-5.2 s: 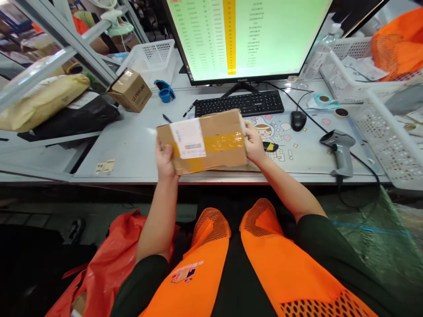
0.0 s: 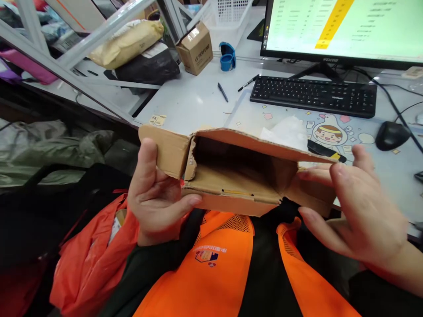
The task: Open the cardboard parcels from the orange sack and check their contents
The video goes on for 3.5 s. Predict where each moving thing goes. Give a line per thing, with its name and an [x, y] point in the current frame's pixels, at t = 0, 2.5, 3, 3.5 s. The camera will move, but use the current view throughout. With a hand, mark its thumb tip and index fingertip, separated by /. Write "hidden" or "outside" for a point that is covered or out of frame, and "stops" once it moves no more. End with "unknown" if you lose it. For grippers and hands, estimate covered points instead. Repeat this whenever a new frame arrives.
white plastic wrapping: [286, 134] hidden [278, 150] [266, 132]

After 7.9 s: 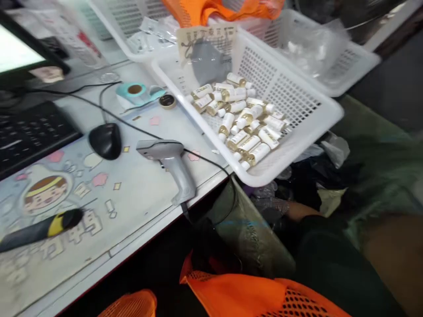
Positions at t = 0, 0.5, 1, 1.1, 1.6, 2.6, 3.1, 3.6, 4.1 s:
grey barcode scanner: [171, 163] [171, 163] [171, 163] [171, 163] [171, 163] [171, 163] [171, 163] [175, 156] [41, 296]

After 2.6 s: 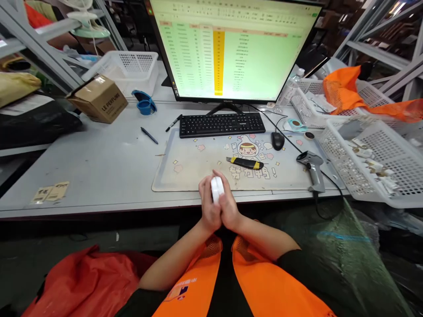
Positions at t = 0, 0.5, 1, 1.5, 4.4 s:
round white cosmetic jar: [215, 189] [233, 193] [225, 177] [227, 176] hidden
grey barcode scanner: [312, 167] [312, 167] [315, 164] [275, 191] hidden
orange drawstring sack: [89, 282] [89, 282] [89, 282] [89, 282] outside
left hand: [217, 201]/[216, 178] [230, 196]/[232, 186] [229, 183]/[218, 174] [231, 182]/[217, 178] outside
right hand: [220, 194]/[213, 172] [254, 182]/[235, 174] [308, 173]/[315, 171] [267, 205]/[264, 197] [202, 202]/[192, 193]

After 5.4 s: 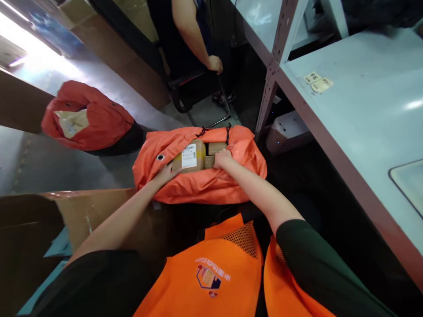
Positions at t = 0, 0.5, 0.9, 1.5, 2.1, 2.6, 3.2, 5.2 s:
orange drawstring sack: [202, 167] [199, 174] [199, 172] [206, 182] [228, 202] [225, 184] stops
cardboard parcel with yellow tape: [189, 157] [188, 169] [185, 169] outside [349, 58] [330, 70] stops
large cardboard parcel with clear tape: [210, 161] [210, 161] [218, 173] [266, 171] [370, 228] outside outside [400, 115]
left hand: [184, 168]/[177, 161] [178, 164]/[179, 163] [175, 163]/[179, 165] outside [309, 53]/[301, 69] unknown
right hand: [206, 162]/[211, 156] [208, 184]/[214, 177] [214, 194]/[222, 190] [284, 195]/[290, 203] outside/[402, 266] unknown

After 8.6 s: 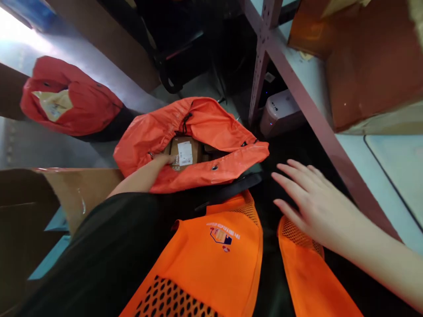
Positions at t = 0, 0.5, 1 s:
left hand: [180, 143]/[176, 144] [184, 156]/[173, 151] [173, 158]/[176, 158]
right hand: [277, 197]/[270, 174] [192, 156]/[194, 154] unknown

